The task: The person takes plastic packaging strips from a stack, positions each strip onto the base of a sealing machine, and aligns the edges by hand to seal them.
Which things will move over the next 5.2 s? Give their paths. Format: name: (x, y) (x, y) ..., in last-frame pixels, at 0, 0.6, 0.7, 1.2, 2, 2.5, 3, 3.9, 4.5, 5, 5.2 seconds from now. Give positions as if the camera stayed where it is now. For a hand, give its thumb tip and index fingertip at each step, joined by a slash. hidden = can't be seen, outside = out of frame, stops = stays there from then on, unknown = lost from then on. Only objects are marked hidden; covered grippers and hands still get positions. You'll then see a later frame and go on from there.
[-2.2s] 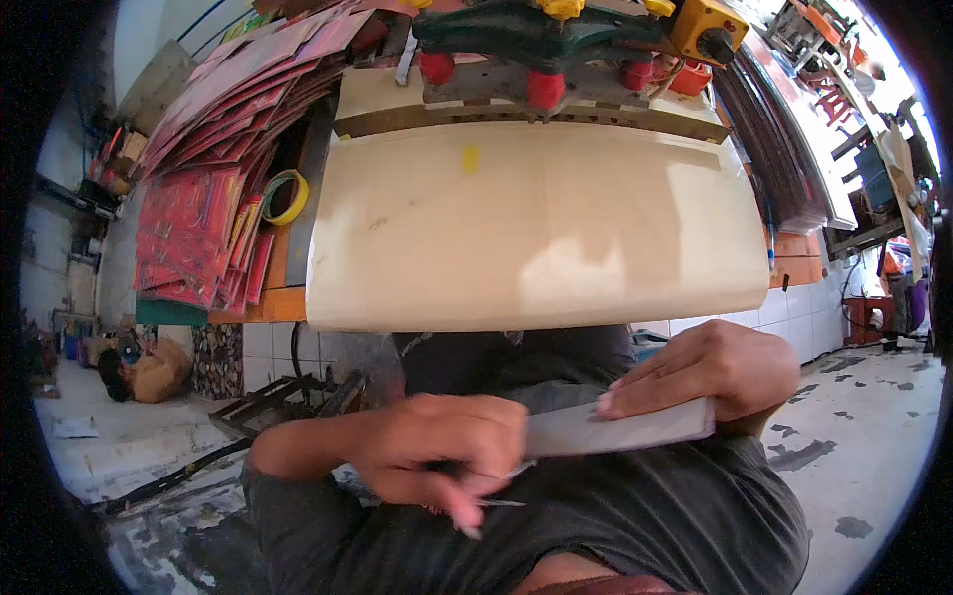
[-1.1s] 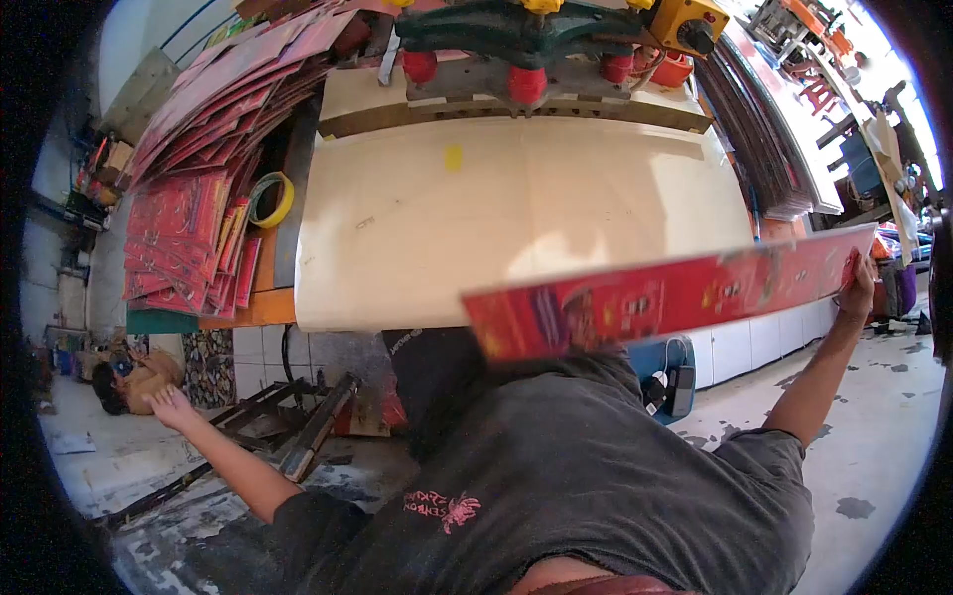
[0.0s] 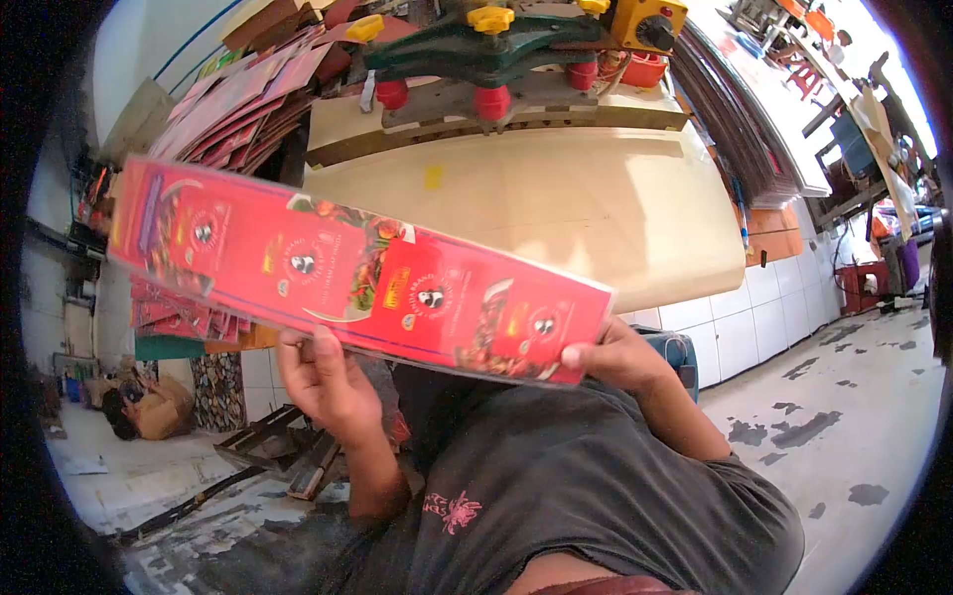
long red printed plastic packaging strip: (357, 274) (190, 243) (268, 229) (468, 270) (474, 247) (447, 274) (473, 270) (502, 267) (487, 228) (516, 236) (516, 237)
left hand: (319, 338)/(309, 316) (209, 344)/(214, 346) (225, 340)/(233, 343) (356, 307)/(346, 313) (255, 271)/(213, 246) (250, 267)/(261, 256) (265, 253)/(283, 238) (270, 244)/(288, 238) (247, 253)/(250, 249) (255, 263)/(266, 272) (255, 259)/(266, 270)
right hand: (565, 353)/(538, 318) (555, 396)/(525, 370) (554, 396)/(524, 370) (694, 216)/(694, 185) (700, 210)/(693, 201) (723, 188)/(713, 195) (719, 202)/(694, 195) (709, 211)/(683, 205) (713, 191)/(706, 191) (726, 188)/(711, 196) (724, 181)/(706, 183)

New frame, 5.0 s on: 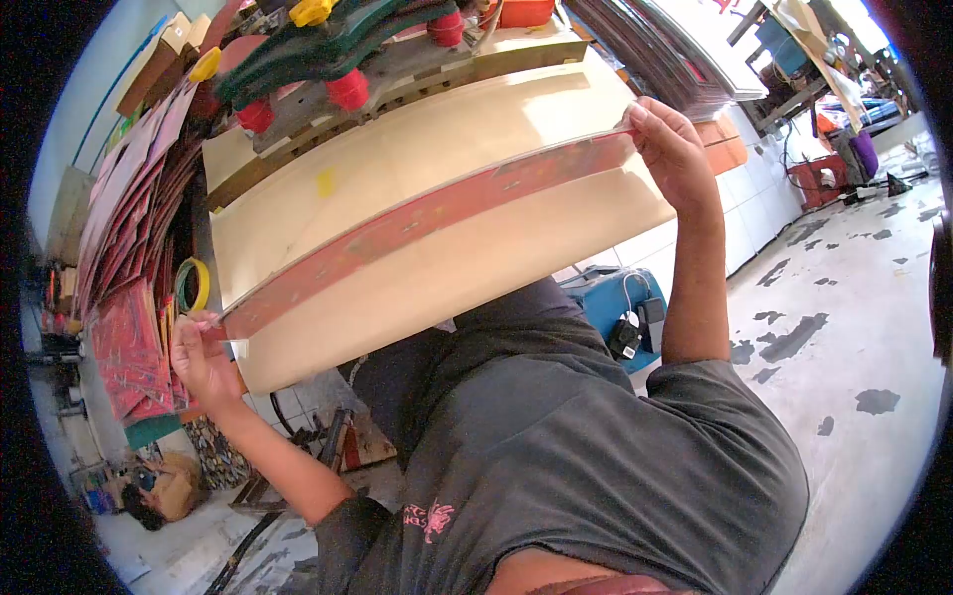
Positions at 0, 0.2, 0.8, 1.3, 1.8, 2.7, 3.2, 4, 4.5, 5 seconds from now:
long red printed plastic packaging strip: (410, 222) (408, 223) (385, 223) (389, 193) (382, 156) (379, 159) (369, 167) stops
left hand: (187, 325)/(200, 329) (185, 322)/(198, 328) (233, 320)/(228, 309) (231, 273)/(214, 251) (233, 232)/(232, 228) (230, 240)/(227, 234) stops
right hand: (641, 108)/(626, 120) (636, 100)/(616, 108) (623, 138)/(612, 133) (592, 113)/(597, 94) (571, 89)/(568, 85) stops

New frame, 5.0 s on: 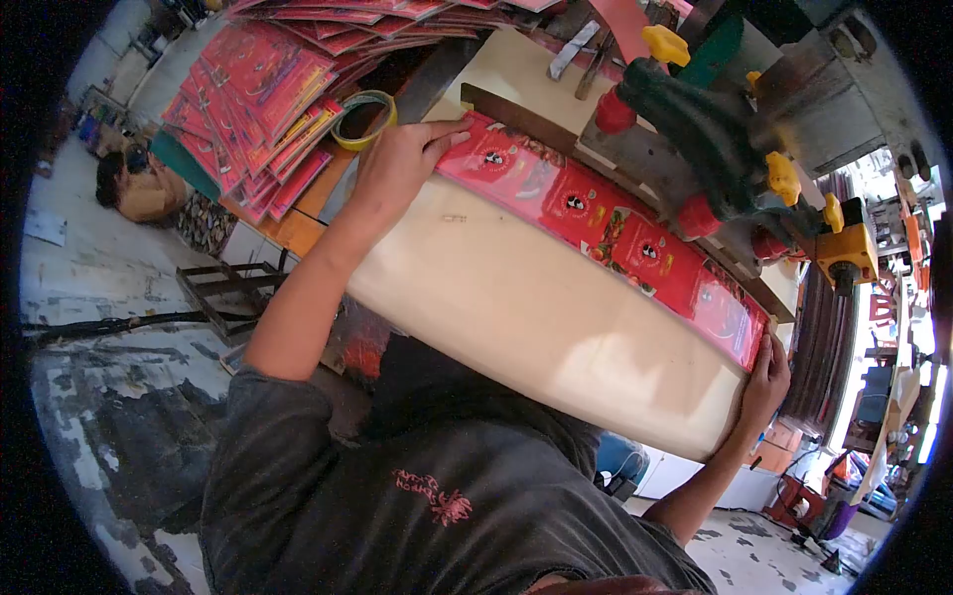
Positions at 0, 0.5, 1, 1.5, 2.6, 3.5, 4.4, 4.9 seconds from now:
long red printed plastic packaging strip: (622, 239) (638, 245) (646, 255) (646, 256) (628, 246) (638, 251) (638, 255) (644, 259)
left hand: (457, 137)/(462, 125) (466, 139)/(463, 128) (466, 140)/(466, 129) (468, 142)/(460, 131) (461, 143)/(460, 131) (468, 148)/(467, 133) (514, 274)/(529, 227) (470, 246)/(471, 199)
right hand: (768, 339)/(768, 327) (772, 342)/(772, 331) (771, 344)/(770, 335) (768, 342)/(769, 335) (770, 341)/(771, 332) (770, 345)/(773, 330) (681, 347)/(702, 325) (712, 373)/(724, 351)

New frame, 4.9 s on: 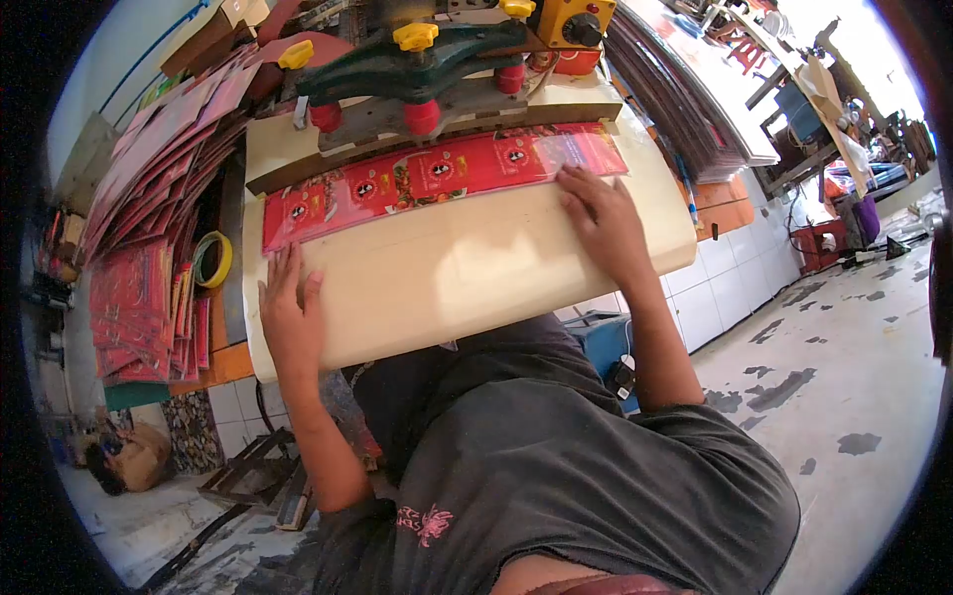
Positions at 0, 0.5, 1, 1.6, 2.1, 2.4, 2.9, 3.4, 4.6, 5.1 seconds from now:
left hand: (314, 272)/(295, 245) (308, 278)/(288, 247) (301, 274)/(267, 251) (303, 273)/(278, 255) (302, 275)/(276, 254) (302, 275)/(275, 254) (302, 275)/(279, 254) (302, 274)/(277, 251) (303, 274)/(277, 253) (298, 276)/(262, 249)
right hand: (566, 198)/(563, 176) (609, 188)/(606, 168) (612, 186)/(615, 166) (612, 186)/(618, 168) (610, 186)/(616, 166) (611, 185)/(614, 166) (613, 186)/(616, 168) (613, 189)/(618, 166) (612, 188)/(617, 165) (615, 187)/(626, 162)

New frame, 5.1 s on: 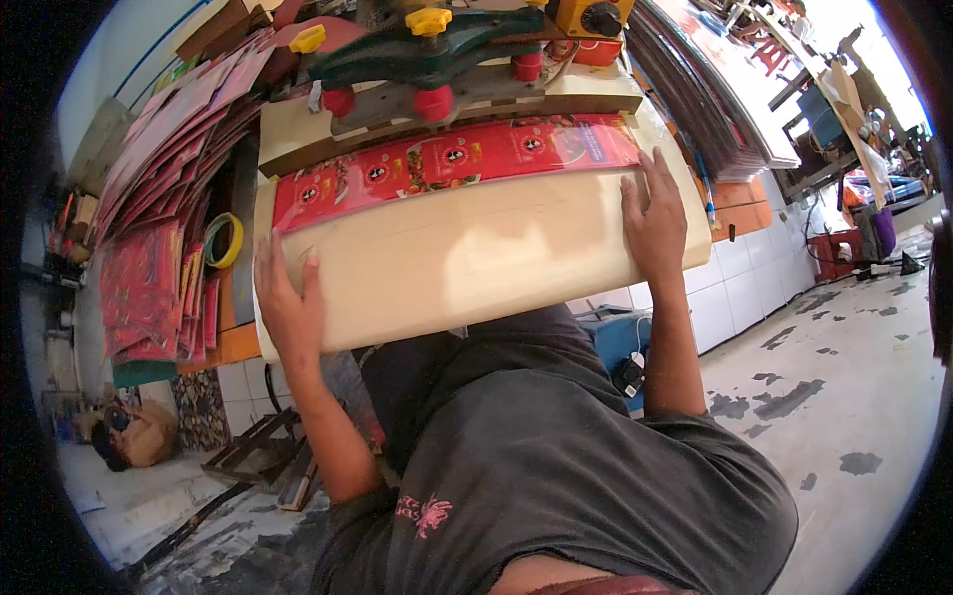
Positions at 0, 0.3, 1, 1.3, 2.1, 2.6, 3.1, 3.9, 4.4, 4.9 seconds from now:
left hand: (307, 259)/(272, 231) (310, 258)/(276, 236) (311, 258)/(281, 237) (306, 260)/(288, 242) (306, 268)/(302, 257) (314, 232)/(300, 203) (326, 213)/(305, 181) (319, 214)/(293, 187) (280, 201)/(272, 188) (264, 205)/(249, 188)
right hand: (632, 181)/(644, 156) (630, 183)/(644, 158) (630, 182)/(641, 161) (630, 183)/(643, 161) (630, 184)/(643, 160) (615, 154)/(624, 138) (612, 143)/(620, 129) (616, 141)/(634, 122) (630, 141)/(641, 115) (641, 139)/(648, 115)

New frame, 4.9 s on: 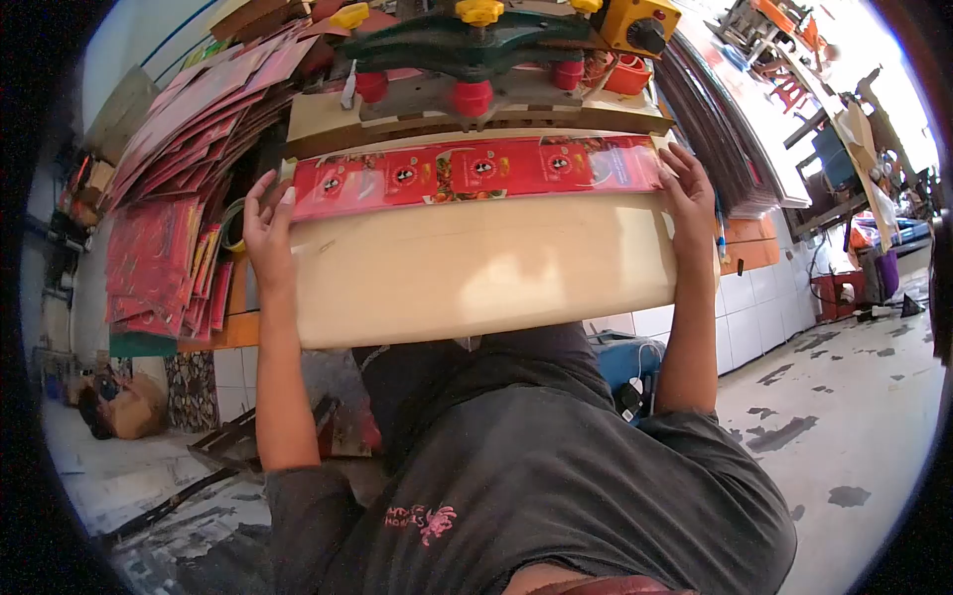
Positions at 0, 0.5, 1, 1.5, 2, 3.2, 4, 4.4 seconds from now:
long red printed plastic packaging strip: (460, 171) (459, 170) (459, 171) (461, 183) (471, 202) (434, 243) (445, 229) (450, 218)
left hand: (289, 192)/(274, 173) (293, 198)/(284, 181) (293, 200)/(285, 182) (285, 201)/(280, 186) (283, 225)/(288, 221) (289, 254)/(291, 236) stops
right hand: (663, 169)/(672, 146) (669, 170)/(673, 150) (672, 168)/(673, 152) (683, 168)/(680, 156) (692, 170)/(693, 160) (285, 234)/(287, 220) (276, 231)/(280, 217) (278, 223)/(284, 210)

